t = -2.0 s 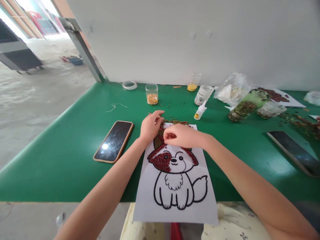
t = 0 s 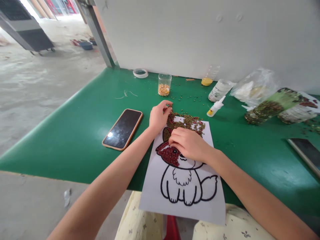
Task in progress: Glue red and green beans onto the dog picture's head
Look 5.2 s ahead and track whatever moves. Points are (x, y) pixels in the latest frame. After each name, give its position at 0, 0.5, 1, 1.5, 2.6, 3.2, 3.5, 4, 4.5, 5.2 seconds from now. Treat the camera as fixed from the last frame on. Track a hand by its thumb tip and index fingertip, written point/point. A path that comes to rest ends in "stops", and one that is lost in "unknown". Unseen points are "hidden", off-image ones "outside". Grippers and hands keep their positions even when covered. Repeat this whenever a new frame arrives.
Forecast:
left hand: (170, 109)/(173, 105) (170, 109)/(173, 105) (171, 109)/(174, 106) (171, 110)/(173, 106) (171, 110)/(174, 106) (171, 109)/(174, 106) (171, 110)/(174, 106) (171, 109)/(174, 106) (168, 106)/(171, 105) (164, 101)/(168, 97)
right hand: (172, 142)/(172, 147) (173, 143)/(173, 147) (171, 143)/(170, 147) (171, 144)/(171, 147) (171, 143)/(169, 148) (171, 143)/(171, 147) (172, 142)/(172, 147) (171, 145)/(171, 148) (179, 132)/(175, 136) (198, 113)/(194, 116)

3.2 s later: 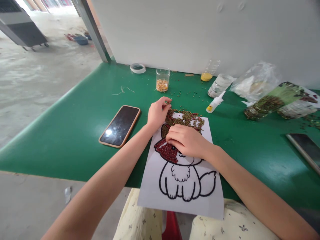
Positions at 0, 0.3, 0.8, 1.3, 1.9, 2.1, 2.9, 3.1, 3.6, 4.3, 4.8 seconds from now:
left hand: (169, 106)/(172, 102) (169, 106)/(172, 102) (169, 106)/(172, 102) (166, 103)/(170, 101) (162, 97)/(166, 93) (165, 97)/(170, 93) (177, 104)/(184, 99) (178, 104)/(184, 99) (171, 99)/(170, 96) (157, 100)/(161, 97) (156, 104)/(153, 100)
right hand: (169, 140)/(169, 144) (170, 139)/(170, 144) (169, 142)/(169, 145) (177, 129)/(173, 132) (197, 110)/(193, 112) (197, 109)/(192, 110) (182, 121)/(173, 113) (187, 118)/(178, 110) (196, 110)/(194, 113) (196, 110)/(194, 113) (201, 111)/(198, 111)

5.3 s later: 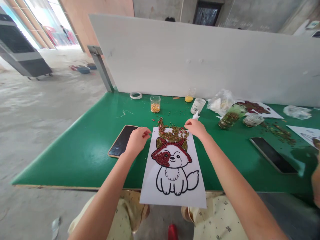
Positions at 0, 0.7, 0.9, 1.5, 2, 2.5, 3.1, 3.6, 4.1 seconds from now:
small white glue bottle with yellow label: (195, 117) (194, 118) (188, 117) (181, 120) (179, 121) (172, 136) (170, 133) (166, 134) (166, 135)
left hand: (148, 136)/(151, 135) (146, 135)/(152, 132) (146, 135)/(150, 131) (145, 133)/(149, 129) (151, 134)/(153, 130) (145, 134)/(150, 130) (159, 139)/(167, 129) (168, 139)/(168, 140) (169, 140)/(170, 138)
right hand: (186, 127)/(185, 127) (189, 122)/(196, 115) (192, 120)/(192, 120) (182, 123)/(183, 119) (179, 125)/(180, 117) (175, 138)/(173, 130) (172, 136)/(176, 123) (170, 136)/(170, 127) (167, 137)/(164, 130)

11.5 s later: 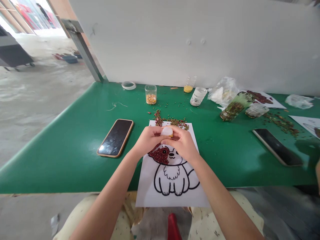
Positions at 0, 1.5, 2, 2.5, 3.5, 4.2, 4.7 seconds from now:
small white glue bottle with yellow label: (167, 133) (171, 134) (172, 133) (174, 130) (203, 118) stops
left hand: (169, 137)/(170, 138) (175, 137)/(174, 137) (176, 137)/(176, 135) (169, 134)/(182, 132) (137, 117)/(137, 110) (132, 126)/(141, 123) (135, 126)/(139, 123)

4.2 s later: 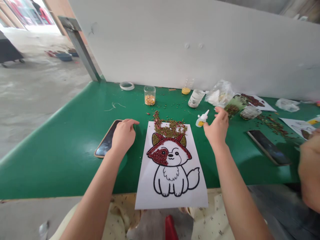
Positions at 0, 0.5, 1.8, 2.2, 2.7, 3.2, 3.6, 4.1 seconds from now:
left hand: (131, 127)/(140, 124) (135, 128)/(138, 125) (136, 129)/(139, 126) (136, 128)/(139, 126) (131, 131)/(128, 124) (130, 129)/(125, 122) (130, 129)/(126, 121) (141, 125)/(141, 125)
right hand: (205, 122)/(213, 109) (192, 115)/(186, 114) (185, 124)/(184, 126) (185, 124)/(185, 126) (185, 124)/(185, 126) (184, 122)/(183, 123) (175, 126)/(168, 128) (172, 126)/(168, 129)

